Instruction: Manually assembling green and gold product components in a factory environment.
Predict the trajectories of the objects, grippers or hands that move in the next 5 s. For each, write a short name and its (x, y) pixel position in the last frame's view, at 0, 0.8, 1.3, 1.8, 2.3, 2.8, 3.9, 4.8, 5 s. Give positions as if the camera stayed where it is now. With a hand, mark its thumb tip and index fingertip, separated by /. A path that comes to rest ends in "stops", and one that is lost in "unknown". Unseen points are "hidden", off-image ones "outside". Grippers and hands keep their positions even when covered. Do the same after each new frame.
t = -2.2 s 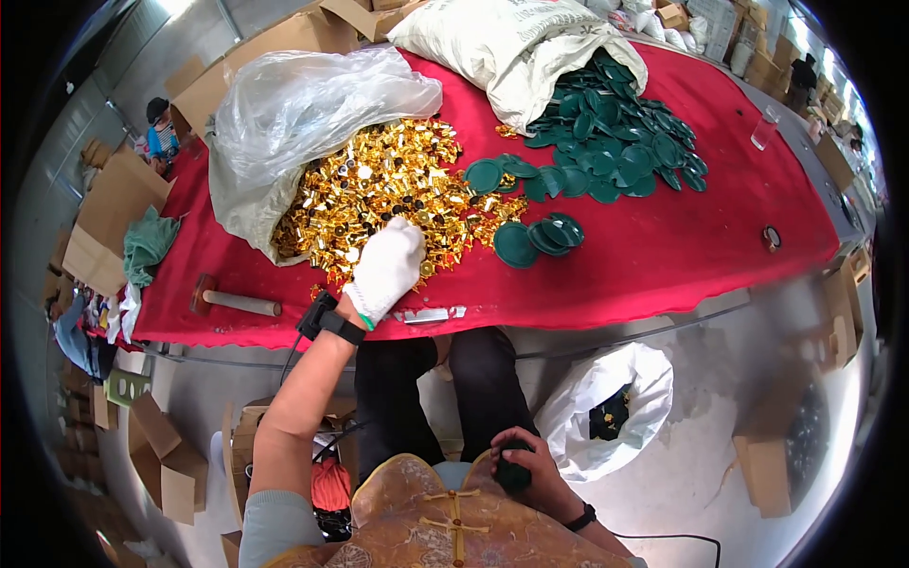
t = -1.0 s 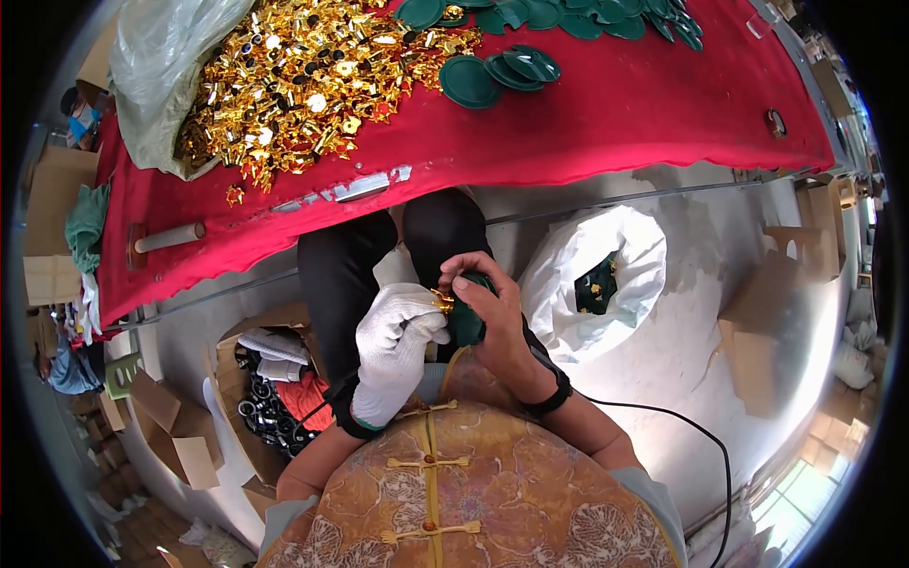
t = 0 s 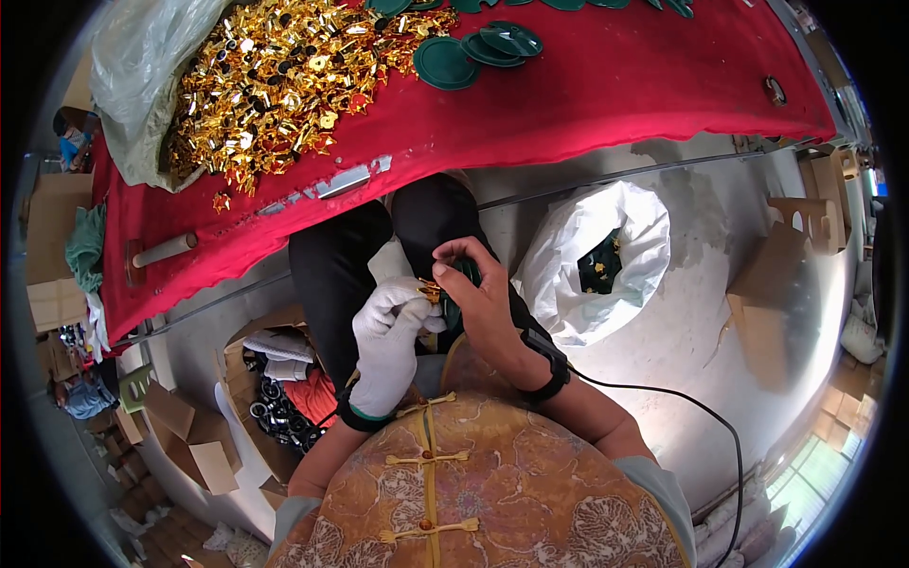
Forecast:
green round plastic lid: (454, 295) (453, 295) (450, 304) (458, 313) (458, 314) (458, 327) (455, 340) (456, 344) (451, 348)
small gold knob: (430, 293) (428, 294) (434, 300) (437, 309) (435, 322) (435, 334) (430, 346) stops
left hand: (419, 301)/(424, 295) (427, 311)/(420, 287) (431, 311)/(433, 292) (434, 313)/(442, 296) (438, 325)/(441, 311) (424, 341)/(421, 311) (435, 357)/(434, 331) (439, 350)/(437, 323) (435, 358)/(434, 331)
right hand: (440, 268)/(436, 258) (435, 271)/(439, 261) (428, 298)/(438, 267) (440, 272)/(433, 274) (438, 304)/(440, 281) (440, 313)/(439, 297) (450, 311)/(422, 309) (452, 304)/(432, 315) (446, 309)/(427, 319)

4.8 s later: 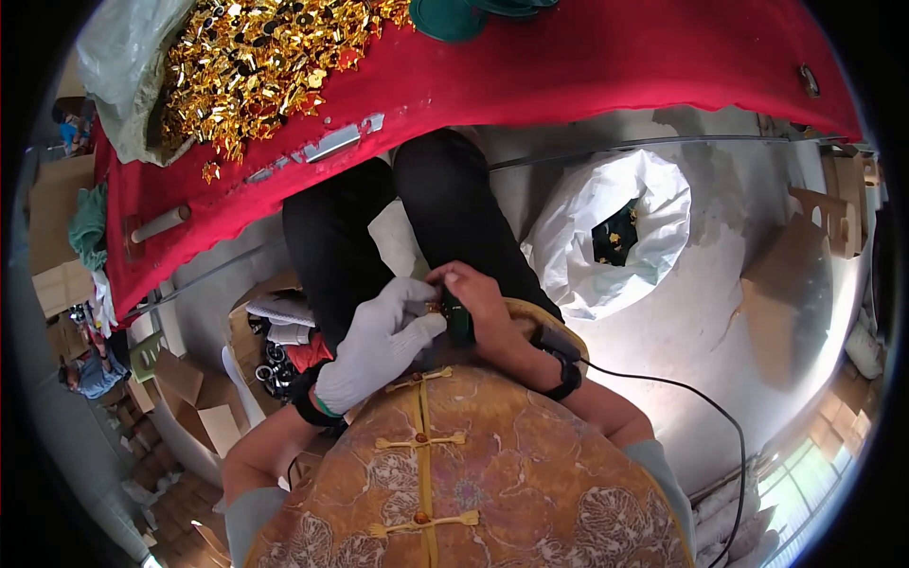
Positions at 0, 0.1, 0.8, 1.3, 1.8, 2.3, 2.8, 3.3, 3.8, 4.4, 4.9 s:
small gold knob: (433, 307) (432, 312) (431, 316) (431, 319) (430, 319) (430, 318) (429, 318) (435, 325) (441, 334) hidden hidden
dark green round holder: hidden hidden hidden hidden hidden hidden hidden hidden (487, 313) (462, 317) (461, 324)
left hand: (437, 321)/(436, 292) (433, 329)/(433, 300) (435, 322)/(455, 299) (432, 327)/(437, 302) (426, 324)/(446, 297) (433, 319)/(449, 295) (431, 322)/(439, 299) (431, 324)/(444, 306) (437, 339)/(459, 315) (500, 171)/(495, 104) (412, 38)/(421, 23)
right hand: (452, 272)/(432, 283) (446, 278)/(427, 286) (451, 265)/(427, 280) (440, 280)/(426, 289) (448, 271)/(426, 285) (449, 268)/(424, 283) (442, 276)/(425, 282) (447, 272)/(425, 281) (467, 269)/(427, 280) (449, 293)/(426, 294) (446, 294)/(420, 299)

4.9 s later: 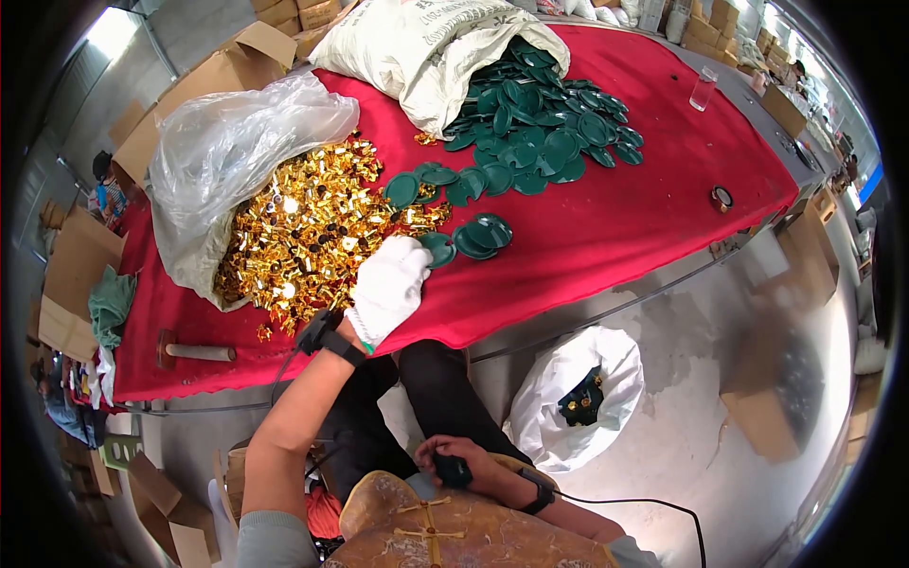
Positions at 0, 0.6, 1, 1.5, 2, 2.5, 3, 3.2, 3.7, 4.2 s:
green round plastic lid: (436, 250) (447, 412) (439, 428) (447, 429) (440, 419) (450, 413) (456, 419) (442, 412) (438, 426) (433, 420)
small gold knob: hidden hidden hidden hidden hidden hidden (351, 307) (402, 396) (421, 429) (416, 426)
dark green round holder: (452, 470) (463, 438) hidden hidden hidden hidden hidden hidden hidden hidden
left hand: (419, 267)/(426, 259) (440, 444)/(443, 429) (417, 433)/(421, 430) (425, 430)/(417, 414) (437, 437)/(428, 406) (371, 367)/(360, 348) (346, 309)/(349, 309) (389, 386)/(393, 385) (416, 422)/(424, 422) (405, 424)/(415, 421)
right hand: (440, 448)/(419, 452) (464, 394)/(434, 395) (460, 394)/(433, 398) (459, 387)/(427, 399) (452, 386)/(422, 390) (452, 391)/(425, 385) (460, 392)/(427, 389) (442, 387)/(416, 381) (426, 402)/(417, 398) (417, 403)/(414, 400)

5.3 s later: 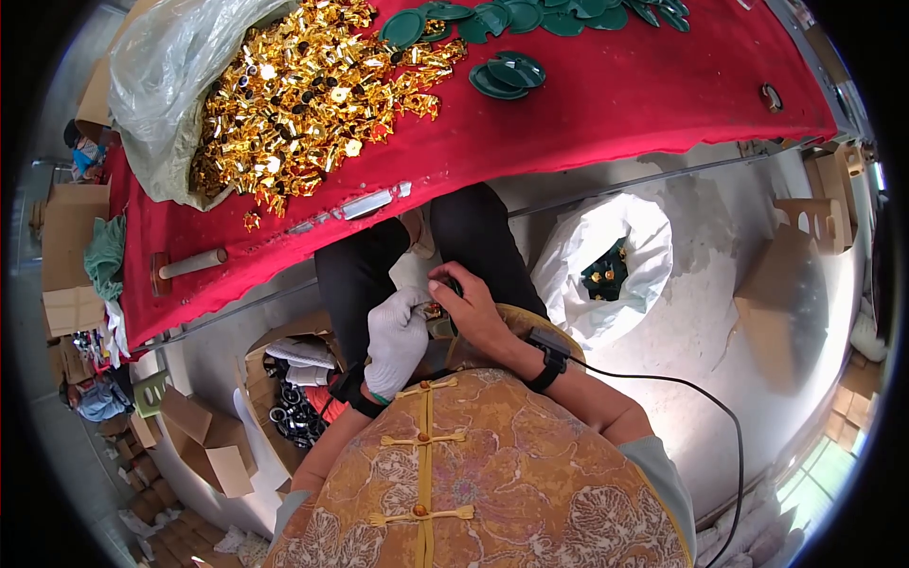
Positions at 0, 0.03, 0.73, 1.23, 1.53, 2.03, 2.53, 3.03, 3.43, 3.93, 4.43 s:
left hand: (415, 312)/(427, 299) (414, 312)/(427, 299) (428, 309)/(434, 301) (420, 310)/(434, 297) (432, 319)/(440, 300) (426, 314)/(430, 291) (430, 314)/(434, 299) (434, 303)/(433, 286) (447, 316)/(448, 292) (438, 317)/(440, 305) (433, 325)/(431, 325)
right hand: (432, 285)/(432, 278) (433, 286)/(432, 278) (434, 282)/(434, 278) (435, 281)/(434, 276) (433, 284)/(433, 278) (432, 279)/(433, 272) (431, 285)/(434, 277) (430, 274)/(435, 263) (429, 283)/(426, 286) (433, 264)/(437, 256) (415, 288)/(424, 268)

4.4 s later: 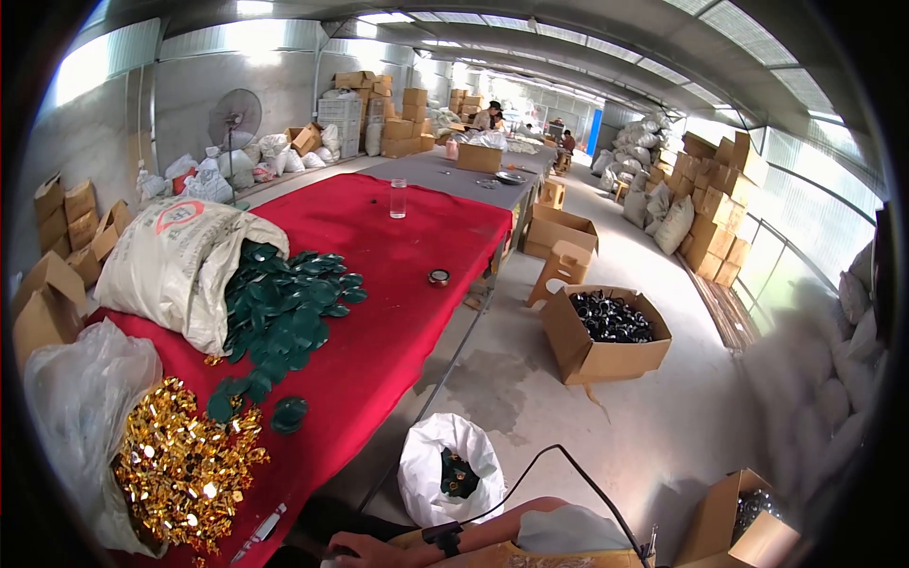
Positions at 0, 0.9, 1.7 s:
right hand: (337, 567)/(332, 554) (349, 567)/(343, 558) (338, 567)/outside

